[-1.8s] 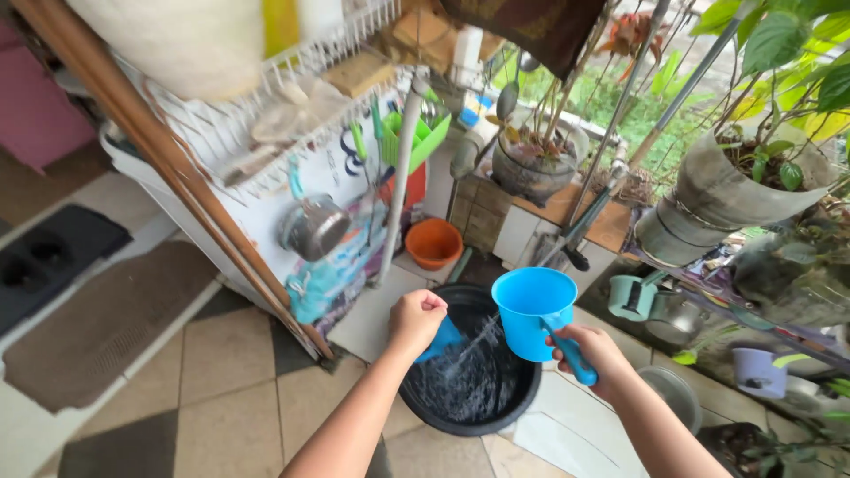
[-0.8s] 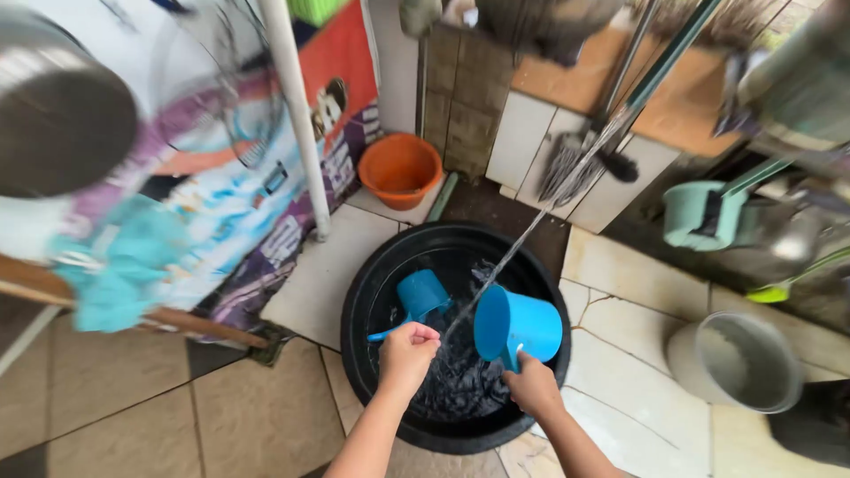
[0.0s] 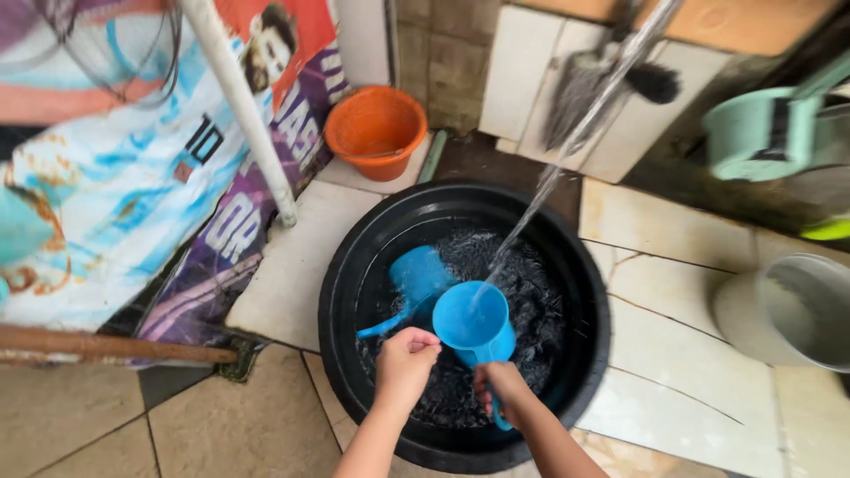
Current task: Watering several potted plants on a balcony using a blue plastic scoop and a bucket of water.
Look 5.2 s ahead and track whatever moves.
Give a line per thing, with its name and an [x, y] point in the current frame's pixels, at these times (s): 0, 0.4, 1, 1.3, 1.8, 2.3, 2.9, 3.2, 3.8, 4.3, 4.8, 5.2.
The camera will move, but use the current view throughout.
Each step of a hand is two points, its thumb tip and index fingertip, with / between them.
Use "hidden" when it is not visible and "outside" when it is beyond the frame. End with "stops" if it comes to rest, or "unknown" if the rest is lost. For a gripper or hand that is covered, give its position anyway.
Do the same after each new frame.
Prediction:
blue plastic water scoop: [475, 327] [560, 349] outside outside outside outside outside outside outside outside outside outside
left hand: [436, 348]/[436, 343] [515, 320]/[513, 316] outside unknown
right hand: [478, 378]/[480, 384] [578, 464]/[582, 466] outside unknown

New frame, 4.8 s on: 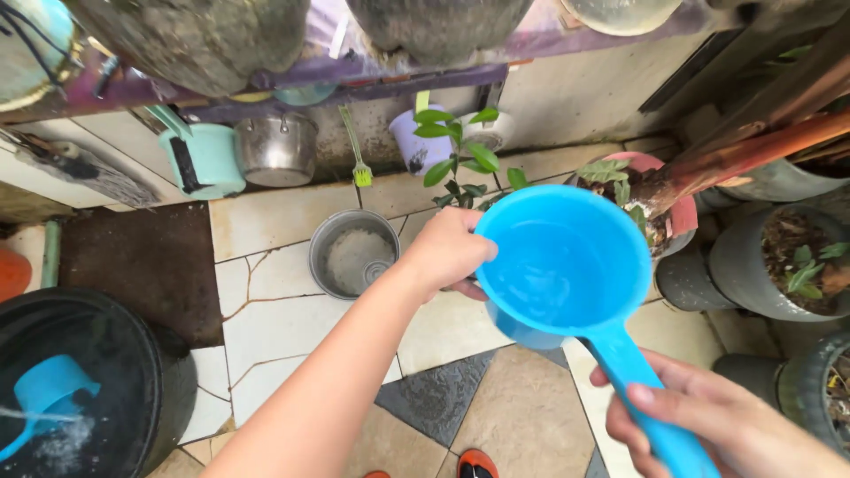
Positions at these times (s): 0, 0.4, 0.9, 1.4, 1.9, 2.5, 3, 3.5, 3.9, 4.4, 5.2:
blue plastic water scoop: [567, 276] [615, 171] [584, 145] [597, 139] [562, 156] [649, 194] [616, 232] [587, 215] [622, 213] [607, 234] [602, 191]
left hand: [495, 251]/[509, 241] [533, 143]/[542, 102] [521, 182]/[521, 169] [496, 183]/[499, 189] [496, 202]/[486, 183] [460, 237]/[459, 231] [499, 248]/[491, 239] [537, 226]/[535, 235] [499, 230]/[492, 231] [500, 251]/[489, 234] [468, 218]/[458, 209]
right hand: [633, 350]/[593, 364] [593, 221]/[602, 248] [565, 181]/[562, 199] [567, 171]/[564, 194] [553, 202]/[559, 213] [645, 239]/[639, 249] [615, 277]/[609, 279] [586, 268]/[584, 278] [621, 260]/[607, 260] [625, 298]/[616, 297] [613, 254]/[606, 255]

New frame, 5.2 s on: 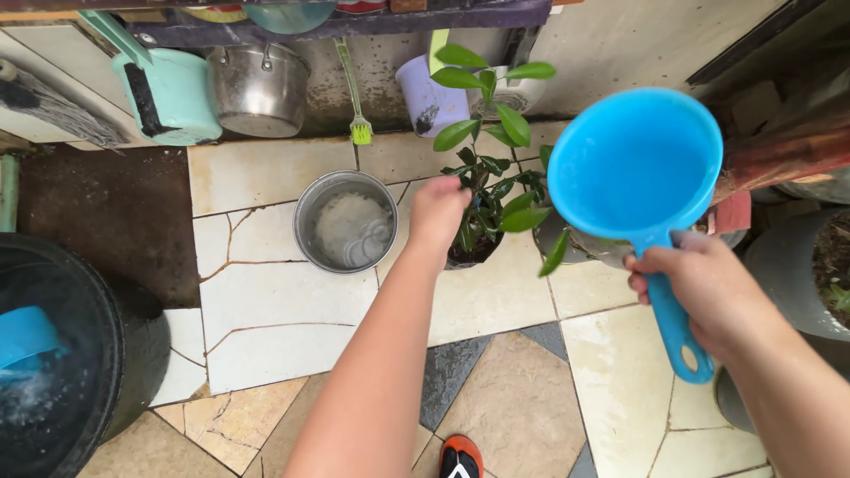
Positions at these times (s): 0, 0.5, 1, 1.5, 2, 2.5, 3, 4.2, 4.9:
blue plastic water scoop: [636, 181] [611, 101] [632, 97] [698, 221] [540, 298] [539, 254] [552, 247] [561, 240] [287, 319]
left hand: [470, 196]/[460, 184] [497, 136]/[448, 114] [486, 143]/[466, 123] [420, 226]/[413, 216] [473, 266]/[479, 257] [462, 267]/[470, 255] [477, 262]/[484, 246] [406, 299]/[408, 281] [110, 394]/[110, 389]
right hand: [639, 258]/[628, 257] [605, 180]/[598, 179] [636, 177]/[624, 169] [697, 310]/[666, 288] [549, 347]/[538, 345] [530, 295]/[529, 299] [550, 288]/[551, 294] [538, 301]/[558, 280] [287, 360]/[290, 364]

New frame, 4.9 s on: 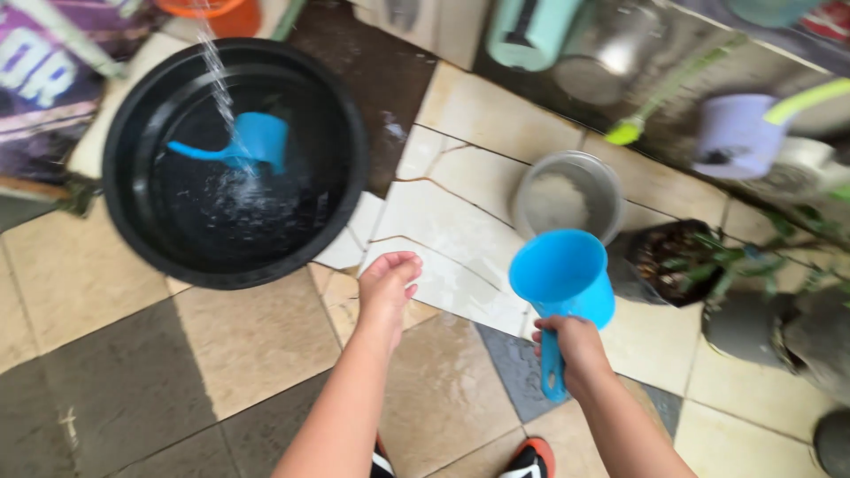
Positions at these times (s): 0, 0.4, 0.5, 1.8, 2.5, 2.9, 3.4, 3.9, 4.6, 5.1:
blue plastic water scoop: [562, 285] [392, 224] [346, 204] [267, 161] outside outside hidden hidden hidden hidden
left hand: [418, 263]/[414, 258] [269, 268]/[270, 263] [232, 269]/[237, 264] [180, 228]/[197, 222] [690, 269]/[674, 235] unknown
right hand: [544, 320]/[537, 324] [394, 267]/[391, 274] [356, 252]/[352, 256] [297, 221]/[291, 227] outside unknown

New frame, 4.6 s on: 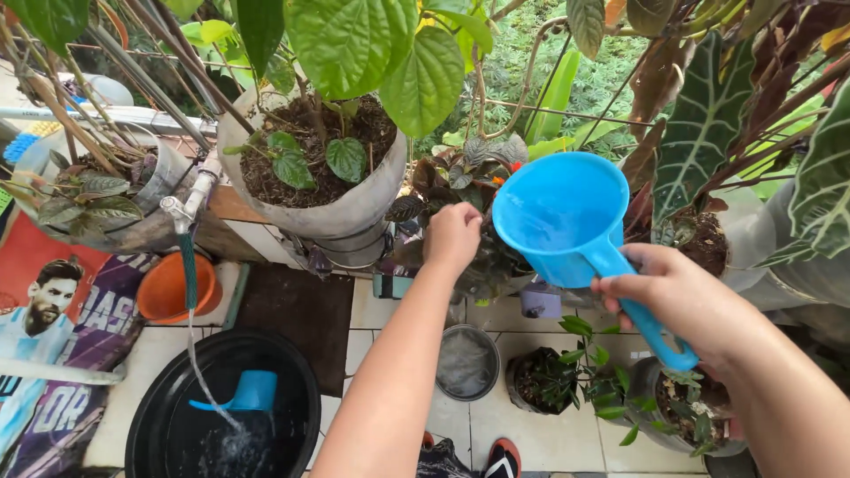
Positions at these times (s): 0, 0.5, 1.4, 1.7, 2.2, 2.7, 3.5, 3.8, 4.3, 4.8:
blue plastic water scoop: [566, 223] [565, 201] [586, 186] [590, 183] [603, 186] [612, 197] [644, 187] [736, 284] [839, 325] outside
left hand: [478, 223]/[478, 218] [485, 232]/[478, 210] [494, 228]/[488, 205] [518, 242]/[504, 195] [501, 238]/[503, 210] [482, 228]/[462, 178] [551, 241]/[554, 226] [588, 227]/[581, 228] [662, 260]/[664, 252] [691, 252]/[688, 246]
right hand: [601, 284]/[598, 285] [585, 265]/[592, 269] [606, 244]/[614, 248] [611, 248]/[622, 235] [626, 257]/[639, 235] [643, 273]/[651, 249] [664, 255]/[676, 235] [833, 343]/[812, 301] outside outside

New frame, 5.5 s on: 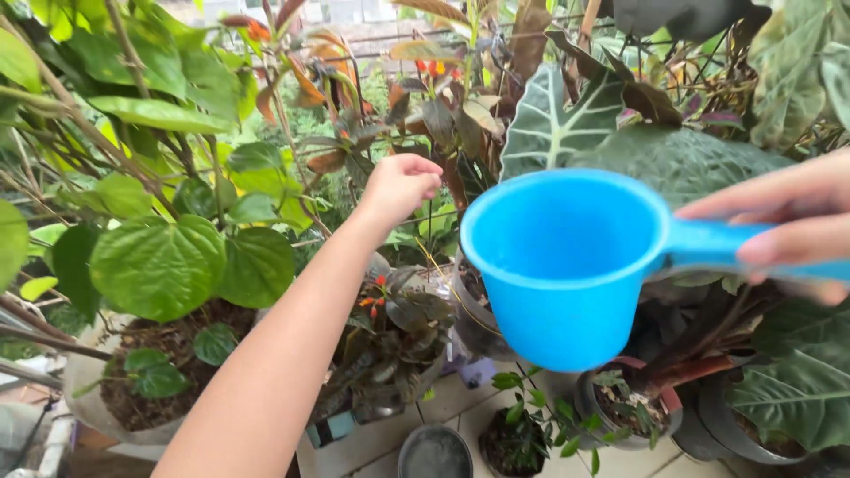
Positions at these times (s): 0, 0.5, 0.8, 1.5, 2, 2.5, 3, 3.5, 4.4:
blue plastic water scoop: [574, 266] [669, 60] [756, 58] [701, 65] [694, 67] [679, 66] [658, 73] [665, 74] [684, 66]
left hand: [434, 179]/[440, 174] [533, 134]/[520, 146] [624, 132]/[591, 145] [599, 113]/[589, 117] [557, 95]/[564, 115] [496, 207]/[499, 202] [536, 162]/[543, 157] [575, 106]/[588, 123] [578, 113]/[572, 115]
right hand: [760, 266]/[707, 230] [807, 87]/[799, 26] [849, 95]/outside [757, 112]/[759, 62] [753, 101]/[763, 67] [729, 99]/[739, 65] [698, 112]/[705, 67] [715, 111]/[725, 68] [722, 109]/[730, 64]

